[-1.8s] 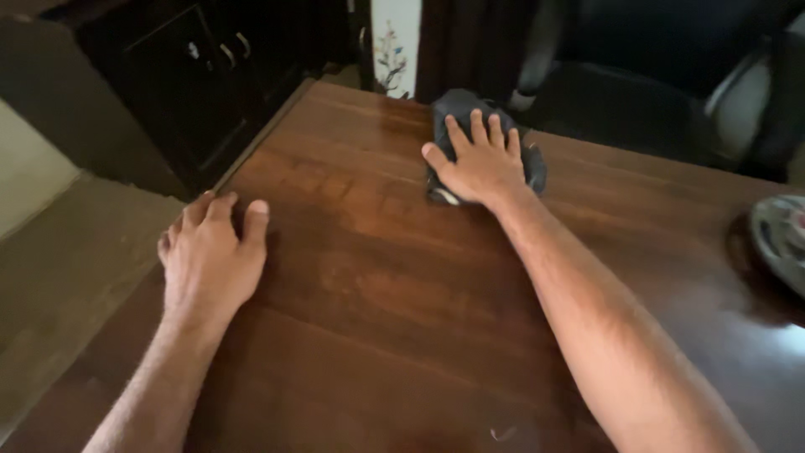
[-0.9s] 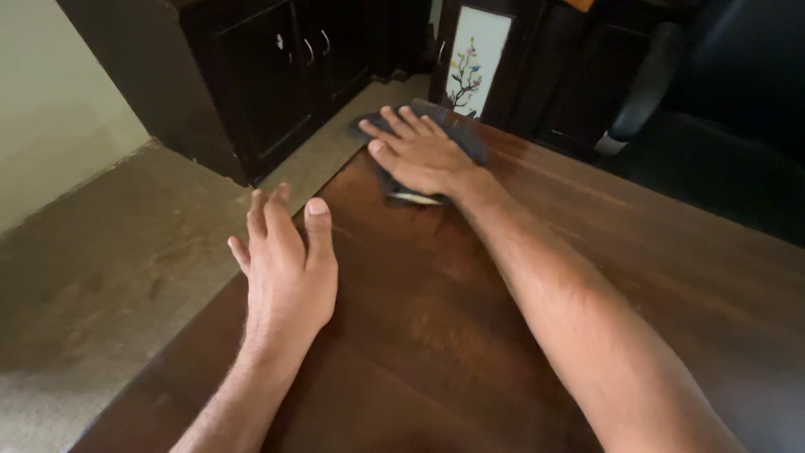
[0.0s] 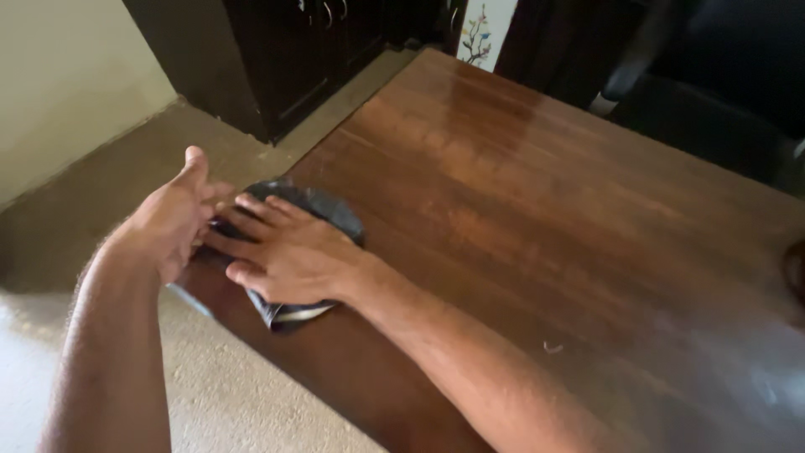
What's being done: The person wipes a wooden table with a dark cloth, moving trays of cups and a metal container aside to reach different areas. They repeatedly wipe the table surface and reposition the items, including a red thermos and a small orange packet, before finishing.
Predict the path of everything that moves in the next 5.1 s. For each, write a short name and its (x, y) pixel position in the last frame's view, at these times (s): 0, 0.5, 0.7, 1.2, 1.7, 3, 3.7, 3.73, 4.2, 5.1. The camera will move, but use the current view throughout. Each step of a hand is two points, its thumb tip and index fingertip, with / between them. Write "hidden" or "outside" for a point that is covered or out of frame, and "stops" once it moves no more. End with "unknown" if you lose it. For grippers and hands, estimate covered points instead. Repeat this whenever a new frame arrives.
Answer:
dark cloth: (292, 245) (285, 269) (482, 182) (668, 254) (357, 370) (635, 424) (602, 305) (618, 301) (716, 195) (617, 211)
left hand: (191, 154)/(226, 193) (203, 145)/(232, 160) (291, 158)/(300, 165) (408, 212)/(392, 226) (459, 206)/(427, 246) (510, 287)/(486, 267) (526, 210)/(515, 202) (522, 208)/(510, 200) (484, 176)/(472, 162) (446, 143)/(428, 130)
right hand: (228, 276)/(210, 237) (311, 194)/(297, 204) (509, 150)/(479, 159) (642, 238)/(689, 204) (376, 340)/(359, 305) (633, 406)/(625, 338) (568, 291)/(573, 247) (588, 282)/(595, 240) (704, 169)/(724, 154) (598, 189)/(608, 161)

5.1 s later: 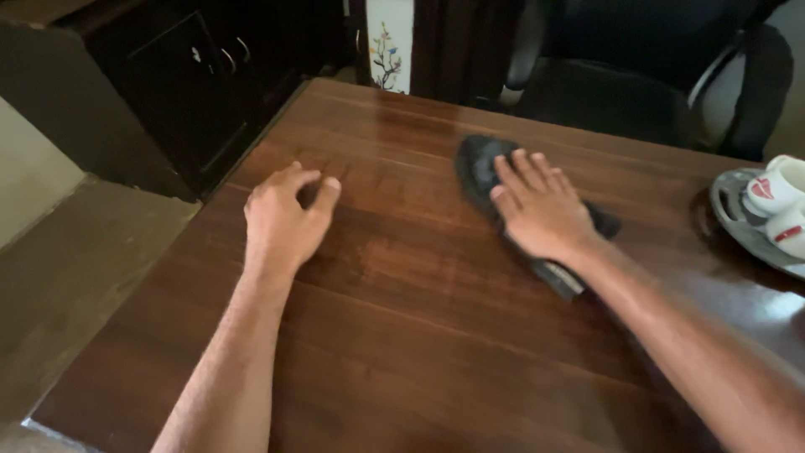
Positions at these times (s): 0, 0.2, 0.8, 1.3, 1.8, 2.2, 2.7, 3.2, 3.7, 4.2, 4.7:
dark cloth: (522, 204) (508, 160) (413, 119) (297, 142) (269, 241) (192, 351) outside (607, 351) outside outside outside
left hand: (331, 182)/(313, 172) (347, 205)/(316, 173) (348, 196)/(319, 171) (267, 170)/(217, 167) (150, 193)/(184, 215) (27, 316)/(100, 332) (59, 364)/(94, 372) (298, 338)/(283, 323) (402, 318)/(376, 300) (467, 301)/(415, 271) (529, 305)/(490, 259)
right hand: (496, 188)/(501, 157) (483, 144)/(492, 117) (388, 106)/(394, 86) (263, 150)/(260, 126) (201, 254)/(190, 219) (116, 385)/(105, 333) outside (563, 340)/(583, 276) outside/(424, 450) (743, 432)/(778, 372) (673, 442)/(676, 370)

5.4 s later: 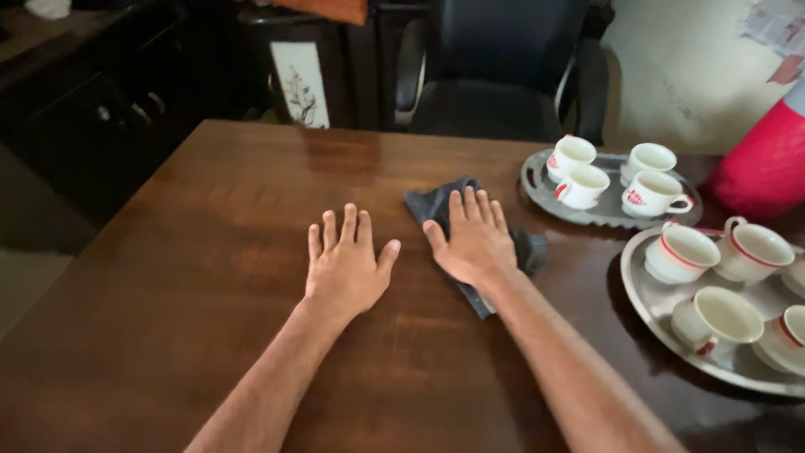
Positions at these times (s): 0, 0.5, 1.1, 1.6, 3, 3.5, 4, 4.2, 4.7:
dark cloth: (472, 237) (466, 184) (369, 192) (402, 248) (178, 214) (85, 328) (198, 383) (383, 285) (436, 383)
left hand: (395, 245)/(359, 211) (397, 230)/(364, 193) (330, 195)/(330, 188) (264, 222)/(243, 208) (12, 226)/(46, 235) outside/(15, 295) (98, 271)/(81, 271) (199, 258)/(174, 250) (350, 225)/(307, 201)
right hand: (431, 225)/(461, 191) (430, 168)/(461, 144) (333, 196)/(351, 161) (350, 254)/(363, 207) (117, 230)/(139, 189) outside (132, 443)/(109, 392) (332, 287)/(335, 244) (412, 407)/(384, 353)

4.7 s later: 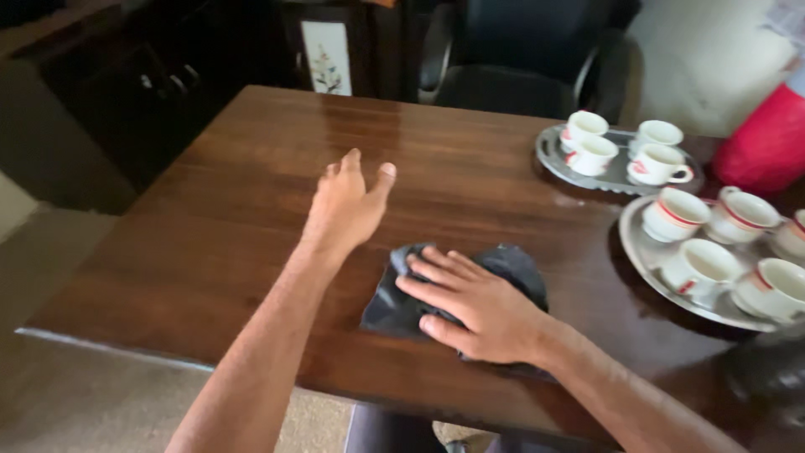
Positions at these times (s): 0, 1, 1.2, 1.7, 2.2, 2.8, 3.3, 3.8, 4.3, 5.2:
dark cloth: (455, 299) (564, 301) (566, 302) (565, 304) (562, 299) (567, 297) (568, 295) (563, 297) (565, 299) (572, 287)
small gray tray with four cups: (619, 160) (619, 160) (619, 160) (619, 160) (619, 160) (628, 156) (628, 142) (589, 76) (456, 112) (354, 147)
left hand: (390, 167)/(351, 148) (546, 167)/(537, 170) (554, 188)/(528, 140) (552, 172)/(541, 154) (545, 130)/(533, 155) (560, 137)/(564, 148) (562, 132)/(565, 141) (503, 73)/(511, 71) (377, 109)/(380, 111) (276, 140)/(287, 139)
right hand: (434, 318)/(413, 273) (532, 302)/(538, 269) (535, 302)/(538, 270) (532, 302)/(537, 270) (533, 299)/(537, 268) (535, 296)/(540, 265) (534, 295)/(540, 266) (534, 292)/(541, 264) (528, 286)/(536, 262) (528, 280)/(523, 250)

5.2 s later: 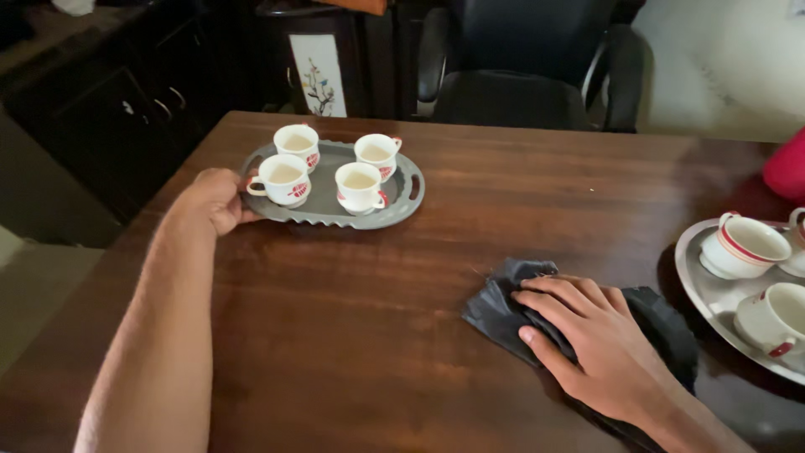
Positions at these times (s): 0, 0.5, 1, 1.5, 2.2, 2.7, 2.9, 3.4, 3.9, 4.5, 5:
dark cloth: (579, 337) (578, 334) (570, 328) (580, 320) (594, 334) stops
small gray tray with four cups: (331, 184) (324, 156) (313, 156) stops
lidded metal container: outside outside outside outside outside outside outside (732, 253) (380, 183) (207, 181) (173, 193)
left hand: (247, 176)/(260, 174) (248, 152)/(256, 151) (214, 143)/(209, 137) (407, 114)/(405, 108) outside outside outside (709, 339)/(692, 181) (371, 228)/(352, 127) (173, 202)/(191, 141) (99, 185)/(136, 140)
right hand: (529, 336)/(521, 299) (525, 330)/(521, 290) (521, 324)/(517, 288) (531, 303)/(548, 266) outside outside outside (739, 288)/outside (357, 217)/(423, 112) (205, 230)/(237, 138) (162, 239)/(206, 156)

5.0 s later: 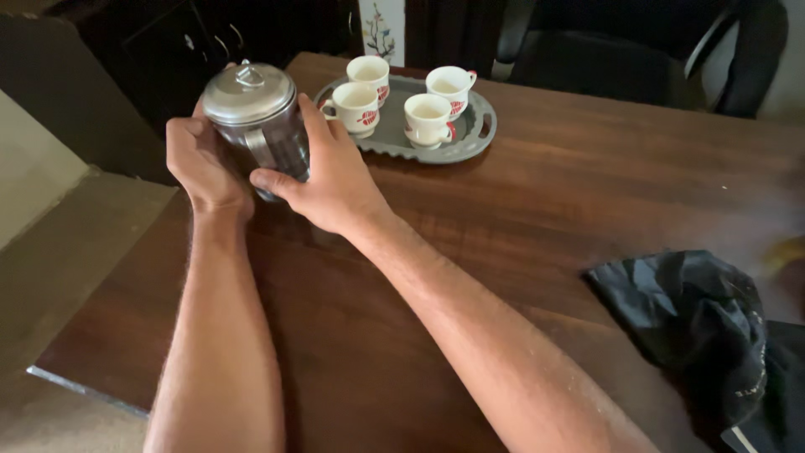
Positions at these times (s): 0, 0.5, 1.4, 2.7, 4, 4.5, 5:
large steel tray with six cups: outside outside outside outside (510, 259) (357, 292) (351, 299)
left hand: (195, 116)/(231, 70) (135, 99)/(185, 76) (706, 164)/(700, 137) (783, 288)/(771, 292) (349, 201)/(359, 175) (225, 245)/(239, 224) (220, 245)/(233, 232)
right hand: (256, 182)/(302, 95) (268, 193)/(332, 95) (709, 184)/(779, 84) outside (698, 265)/(674, 263) (515, 300)/(503, 300) (506, 311)/(508, 319)

